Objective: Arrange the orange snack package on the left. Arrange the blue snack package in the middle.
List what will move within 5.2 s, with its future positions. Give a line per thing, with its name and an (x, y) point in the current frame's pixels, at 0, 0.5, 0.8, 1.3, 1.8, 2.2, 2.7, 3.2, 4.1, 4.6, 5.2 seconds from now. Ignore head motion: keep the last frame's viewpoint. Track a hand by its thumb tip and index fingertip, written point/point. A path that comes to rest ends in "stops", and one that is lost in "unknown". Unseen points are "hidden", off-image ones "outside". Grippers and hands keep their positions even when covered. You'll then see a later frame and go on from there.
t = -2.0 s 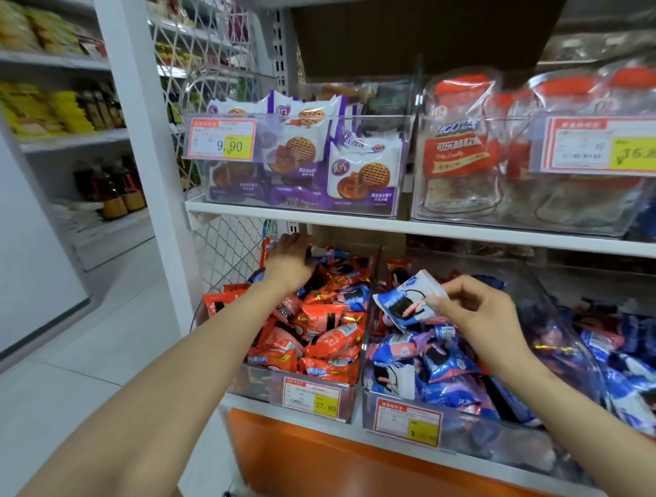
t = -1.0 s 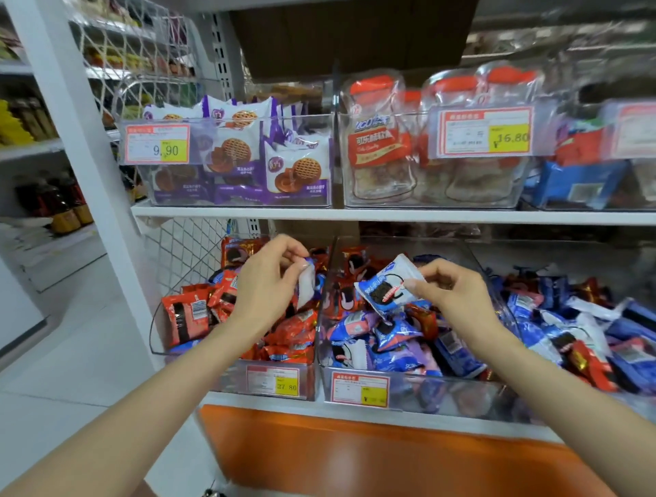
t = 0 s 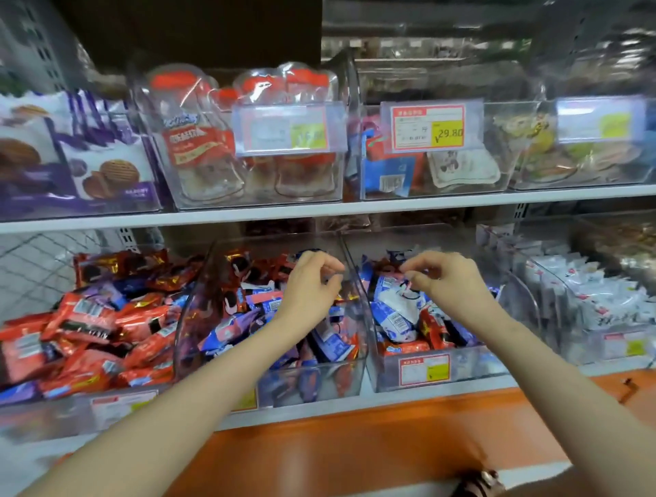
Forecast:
blue and pink snack packet: (109, 295) (107, 296) (107, 296) (145, 277) (224, 261) (244, 261) (256, 276) hidden hidden hidden hidden
blue and pink snack packet: (179, 299) (179, 299) (179, 299) (179, 299) (179, 299) (175, 292) (196, 305) (196, 305) hidden hidden hidden
blue and pink snack packet: hidden hidden hidden hidden hidden hidden (116, 292) (116, 292) (141, 278) (139, 301) (163, 293)
blue and pink snack packet: hidden hidden hidden hidden hidden hidden hidden hidden hidden (40, 299) (92, 294)
left hand: (336, 271)/(341, 267) (131, 288)/(133, 273) (97, 287)/(79, 272) (140, 276)/(138, 259) (174, 303)/(170, 282) (188, 289)/(176, 272) (202, 270)/(197, 244) (114, 316)/(109, 289) (136, 284)/(133, 263) (140, 321)/(152, 292) (91, 296)/(94, 278)
right hand: (408, 271)/(401, 270) (257, 298)/(247, 301) (215, 297)/(199, 302) (179, 298)/(178, 263) (223, 276)/(229, 257) (239, 273)/(244, 257) (273, 271)/(283, 247) (234, 297)/(220, 287) (201, 305)/(185, 305) (158, 308)/(153, 289) (180, 297)/(182, 290)

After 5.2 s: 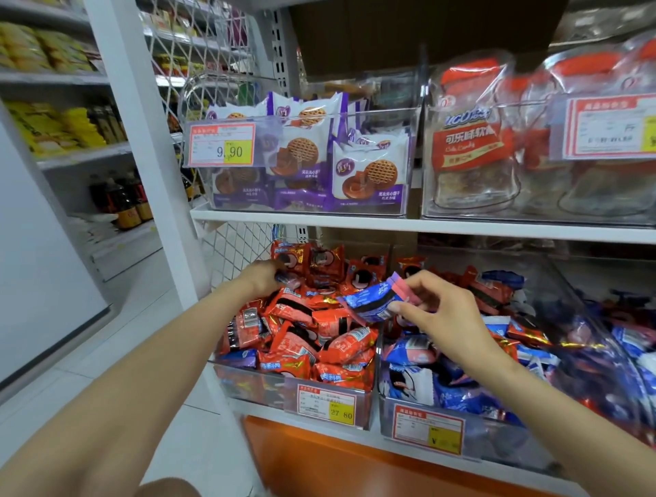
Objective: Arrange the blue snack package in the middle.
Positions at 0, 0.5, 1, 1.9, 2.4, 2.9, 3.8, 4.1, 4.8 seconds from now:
blue and pink snack packet: (377, 298) (413, 288) (503, 305) (448, 349) hidden hidden hidden hidden hidden
blue and pink snack packet: (287, 279) (342, 281) (476, 300) (425, 322) hidden hidden hidden hidden hidden
left hand: (285, 280)/(285, 264) (344, 288)/(343, 256) (472, 303)/(464, 286) (338, 353)/(345, 301) (317, 283)/(295, 248) (253, 330)/(251, 289) (266, 297)/(269, 259) (288, 272)/(284, 263) (256, 348)/(260, 331)
right hand: (388, 304)/(394, 298) (424, 298)/(442, 298) (510, 298)/(517, 289) (436, 319)/(428, 305) (404, 311)/(393, 304) (314, 324)/(301, 301) (326, 301)/(318, 274) (326, 308)/(314, 291) (301, 334)/(283, 298)

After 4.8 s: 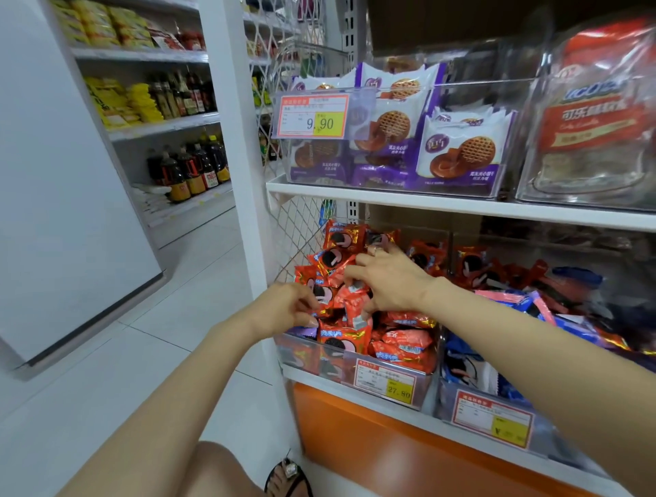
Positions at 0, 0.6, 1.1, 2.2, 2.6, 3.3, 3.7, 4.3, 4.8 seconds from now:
blue and pink snack packet: (303, 331) (303, 323) (316, 284) (439, 277) (438, 274) (454, 273) (456, 271) (470, 261) (494, 263)
left hand: (315, 321)/(317, 305) (292, 273)/(292, 277) (303, 282)/(300, 271) (341, 320)/(338, 288) (369, 325)/(373, 291) (408, 349)/(424, 303) (405, 333)/(422, 298) (397, 284)/(393, 269) (389, 310)/(389, 285)
right hand: (358, 312)/(341, 276) (338, 335)/(338, 320) (342, 314)/(335, 280) (433, 289)/(439, 268) (432, 284)/(436, 261) (447, 282)/(454, 260) (450, 281)/(455, 261) (463, 268)/(469, 247) (490, 270)/(491, 246)

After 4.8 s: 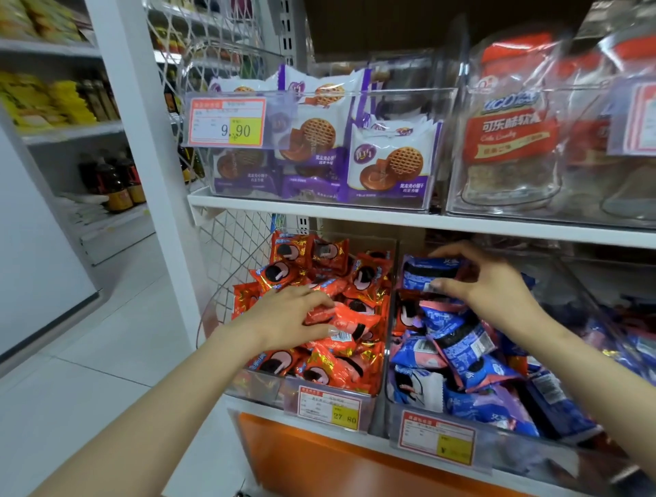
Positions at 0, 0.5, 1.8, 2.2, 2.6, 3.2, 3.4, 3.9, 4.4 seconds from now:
blue and pink snack packet: (433, 275) (449, 287) (531, 309) (548, 304) hidden hidden hidden hidden hidden
blue and pink snack packet: (466, 345) (466, 345) (478, 352) (455, 311) (460, 324) (460, 324) (460, 324) (467, 328) hidden
blue and pink snack packet: hidden hidden hidden hidden (524, 322) (529, 341) (540, 324) (540, 324) hidden
orange snack packet: hidden hidden (606, 381) (606, 381) (606, 381) (606, 381) (606, 381) (553, 359) (611, 312)
left hand: (334, 328)/(335, 299) (351, 299)/(339, 262) (480, 367)/(471, 325) (460, 287)/(431, 249) (455, 281)/(445, 254) (440, 360)/(441, 342) (445, 312)/(444, 303) (473, 343)/(482, 301) (500, 333)/(484, 285)
right hand: (431, 281)/(430, 257) (452, 293)/(447, 271) (532, 334)/(515, 302) (570, 303)/(571, 293) (539, 328)/(541, 309) (529, 334)/(526, 318) (552, 395)/(573, 391) (522, 343)/(527, 337) (572, 295)/(584, 296)

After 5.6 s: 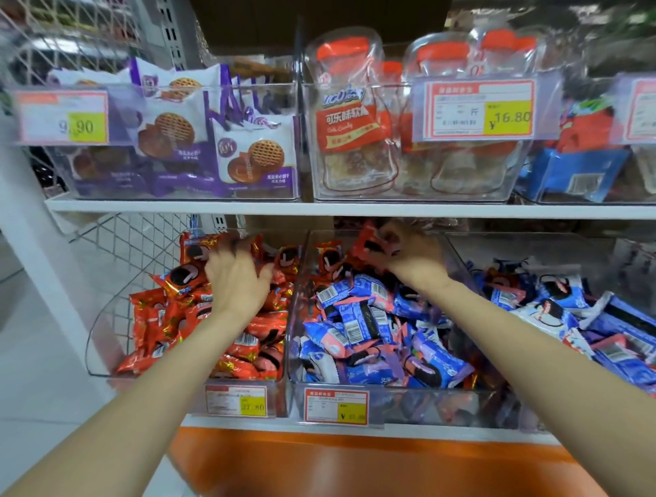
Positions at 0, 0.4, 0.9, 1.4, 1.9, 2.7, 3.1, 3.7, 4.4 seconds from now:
orange snack packet: (374, 244) (274, 258) (280, 258) hidden hidden hidden hidden hidden hidden
orange snack packet: (329, 257) (328, 257) (328, 256) (336, 260) (344, 242) (258, 233) (275, 253) hidden hidden
orange snack packet: hidden hidden hidden (317, 276) (362, 277) (257, 259) (269, 268) (274, 267) hidden
left hand: (270, 260)/(247, 241) (264, 252)/(243, 235) (278, 266)/(277, 251) (296, 259)/(301, 254) (351, 270)/(329, 225) (255, 258)/(250, 211) (271, 273)/(259, 239) (282, 270)/(268, 243) (286, 260)/(276, 237)
right hand: (361, 249)/(379, 236) (295, 250)/(291, 230) (339, 269)/(330, 244) (348, 253)/(346, 254) (374, 255)/(375, 247) (361, 315)/(352, 306) (347, 303)/(334, 283) (365, 256)/(366, 246) (328, 293)/(327, 280)

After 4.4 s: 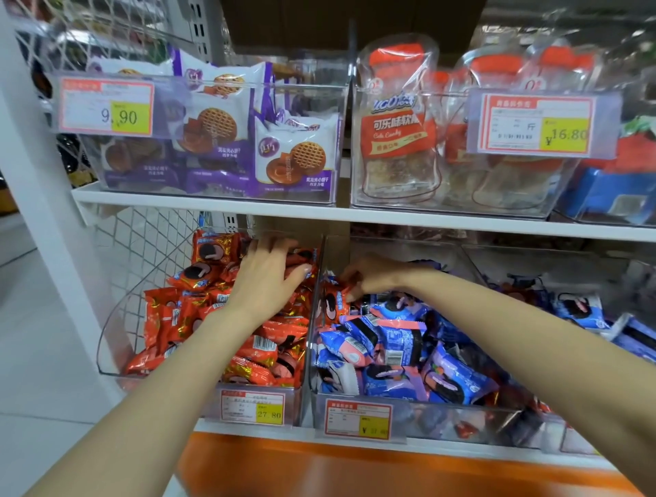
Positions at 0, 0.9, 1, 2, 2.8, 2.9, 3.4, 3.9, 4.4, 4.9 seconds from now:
orange snack packet: (334, 302) (336, 303) (336, 301) (376, 290) (270, 255) (284, 275) (284, 280) (289, 286) (283, 273) (283, 273)
blue and pink snack packet: hidden hidden hidden hidden (362, 328) (366, 325) (354, 305) (360, 312) (385, 309) hidden
left hand: (307, 265)/(297, 240) (315, 257)/(305, 238) (319, 261)/(313, 243) (352, 271)/(359, 256) (235, 237)/(231, 233) (250, 260)/(252, 257) (260, 258)/(257, 246) (276, 255)/(277, 239) (364, 289)/(366, 274) (374, 307)/(369, 279)
right hand: (343, 300)/(341, 286) (338, 295)/(340, 280) (339, 294)/(338, 280) (382, 270)/(382, 262) (350, 334)/(349, 310) (356, 327)/(357, 310) (366, 288)/(366, 274) (368, 310)/(360, 292) (453, 272)/(442, 244) (474, 289)/(454, 280)

